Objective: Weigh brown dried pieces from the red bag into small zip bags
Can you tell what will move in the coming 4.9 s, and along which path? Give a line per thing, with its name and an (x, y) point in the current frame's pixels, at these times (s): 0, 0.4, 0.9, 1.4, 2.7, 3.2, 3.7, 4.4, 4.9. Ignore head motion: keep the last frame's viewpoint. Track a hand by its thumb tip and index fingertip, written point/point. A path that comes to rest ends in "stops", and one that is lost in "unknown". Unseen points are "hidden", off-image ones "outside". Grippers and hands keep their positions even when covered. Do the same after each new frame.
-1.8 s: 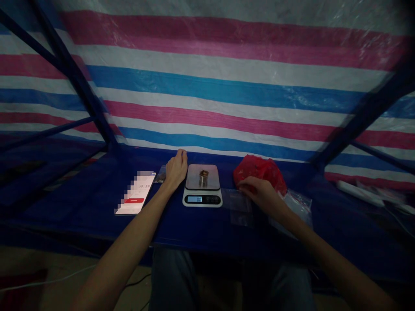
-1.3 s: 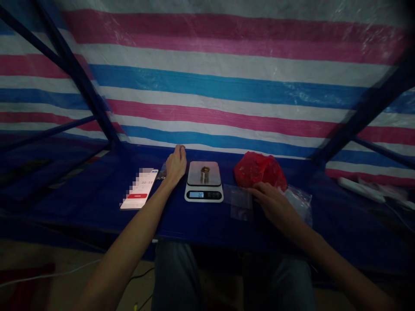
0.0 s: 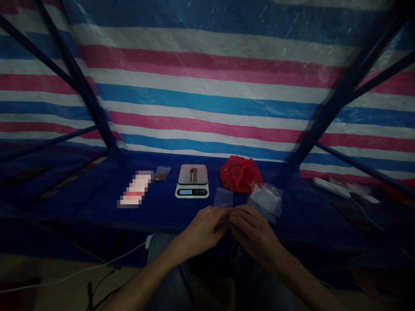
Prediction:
small clear zip bag: (226, 219) (217, 202) (172, 146) (177, 152) (181, 154) (181, 155) (183, 152) (183, 157) (185, 157)
pinch of brown dried pieces: hidden hidden hidden (244, 164) (192, 167) (193, 169) stops
left hand: (228, 226)/(237, 216) (211, 206)/(218, 202) (175, 143)/(177, 138) (180, 150)/(182, 142) (182, 152)/(185, 146) (181, 152)/(184, 145) (185, 153)/(186, 144) (185, 156)/(188, 152) (188, 157)/(188, 152)
right hand: (231, 224)/(224, 225) (252, 205)/(240, 201) (240, 174)/(234, 173) (244, 165)/(239, 165) (192, 169)/(190, 170) (191, 163)/(189, 165) (212, 166)/(208, 165) (212, 169)/(204, 166) (192, 181)/(193, 165)

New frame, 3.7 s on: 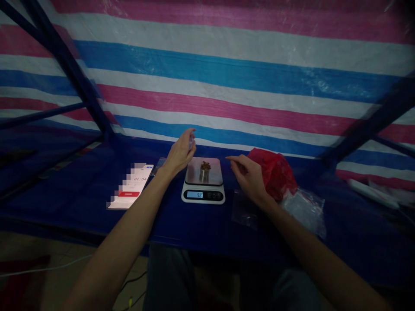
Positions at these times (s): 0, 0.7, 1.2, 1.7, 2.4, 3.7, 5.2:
small clear plastic cup: (205, 170) (205, 170) (206, 170) (214, 165) (221, 162) (237, 154) (238, 155)
small clear zip bag: (191, 143) (191, 148) (193, 148) (198, 158) (209, 166) (206, 165) (210, 166)
pinch of brown dried pieces: (205, 165) (205, 165) (206, 167) (213, 164) (217, 163) (204, 175) (207, 176)
left hand: (194, 143)/(196, 131) (194, 147)/(197, 142) (197, 149)/(197, 141) (203, 156)/(204, 154) (214, 165)/(215, 159) (218, 155)/(214, 154) (220, 154)/(218, 152)
right hand: (232, 163)/(225, 161) (231, 167)/(221, 163) (203, 181)/(205, 160) (211, 171)/(211, 161) (222, 164)/(214, 150) (238, 154)/(238, 147) (233, 156)/(232, 153)

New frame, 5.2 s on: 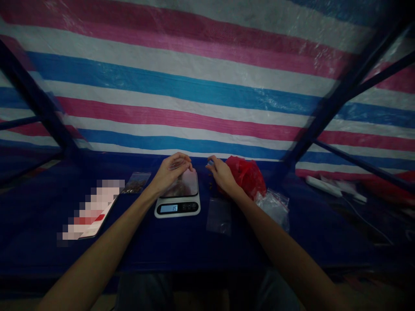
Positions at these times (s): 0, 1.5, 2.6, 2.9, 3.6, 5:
small clear zip bag: (182, 176) (183, 179) (182, 178) (183, 178) (197, 183) (202, 183)
pinch of brown dried pieces: (180, 187) (181, 189) hidden hidden (197, 193) (201, 190)
left hand: (191, 164)/(191, 162) (194, 164)/(191, 168) (199, 173)/(195, 169) (197, 174)/(196, 167) (210, 185)/(211, 184) (203, 170)/(203, 176)
right hand: (208, 165)/(207, 161) (216, 190)/(205, 189) (204, 162)/(200, 161) (185, 167)/(176, 169) (202, 169)/(203, 164) (207, 173)/(205, 176)

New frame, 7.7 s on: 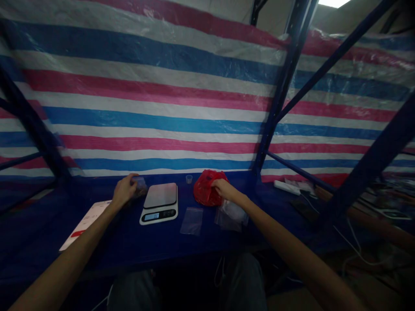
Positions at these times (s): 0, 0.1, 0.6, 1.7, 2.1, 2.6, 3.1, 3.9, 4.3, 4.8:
left hand: (139, 181)/(140, 178) (139, 182)/(141, 177) (163, 176)/(168, 171) (164, 181)/(168, 165) (162, 179)/(166, 164) (162, 179)/(169, 168) (160, 179)/(169, 171) (161, 180)/(169, 174) stops
right hand: (216, 188)/(208, 189) (213, 187)/(207, 188) (205, 185)/(203, 182) (209, 183)/(207, 183) (214, 177)/(211, 179) (201, 164)/(201, 163) (191, 175)/(188, 176) (190, 169)/(189, 171) (198, 177)/(195, 173) (200, 178)/(196, 179)

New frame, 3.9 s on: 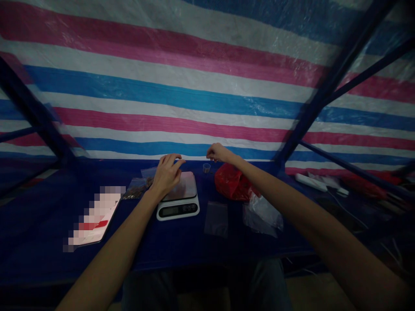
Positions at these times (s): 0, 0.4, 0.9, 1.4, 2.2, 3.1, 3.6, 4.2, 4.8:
small clear plastic cup: (207, 168) (207, 168) (207, 168) (207, 168) (206, 181) stops
right hand: (209, 157)/(207, 159) (216, 167)/(213, 162) (219, 168)/(214, 169) (213, 166)/(210, 167) (205, 182)/(202, 171) (244, 187)/(242, 187) (249, 180)/(244, 181) (210, 180)/(205, 180) (239, 195)/(236, 193)

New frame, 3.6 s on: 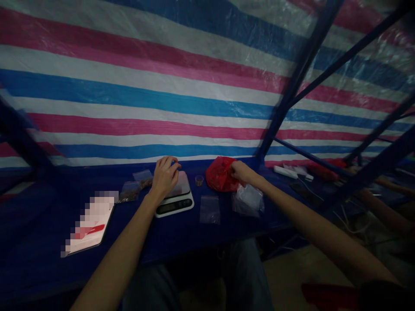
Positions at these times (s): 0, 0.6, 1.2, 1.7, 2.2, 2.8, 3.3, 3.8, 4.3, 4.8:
left hand: (176, 169)/(181, 169) (171, 167)/(176, 167) (172, 167)/(176, 168) (172, 168)/(176, 167) (167, 167)/(173, 165) (173, 167)/(178, 166) (170, 167)/(175, 166) (174, 168)/(179, 169) stops
right hand: (235, 174)/(231, 175) (202, 177)/(197, 177) (228, 187)/(225, 186) (228, 181)/(226, 182) (207, 172)/(202, 172) (225, 169)/(217, 172) (233, 171)/(226, 172) (225, 175)/(216, 175) (224, 168)/(219, 170) (222, 168)/(220, 170)

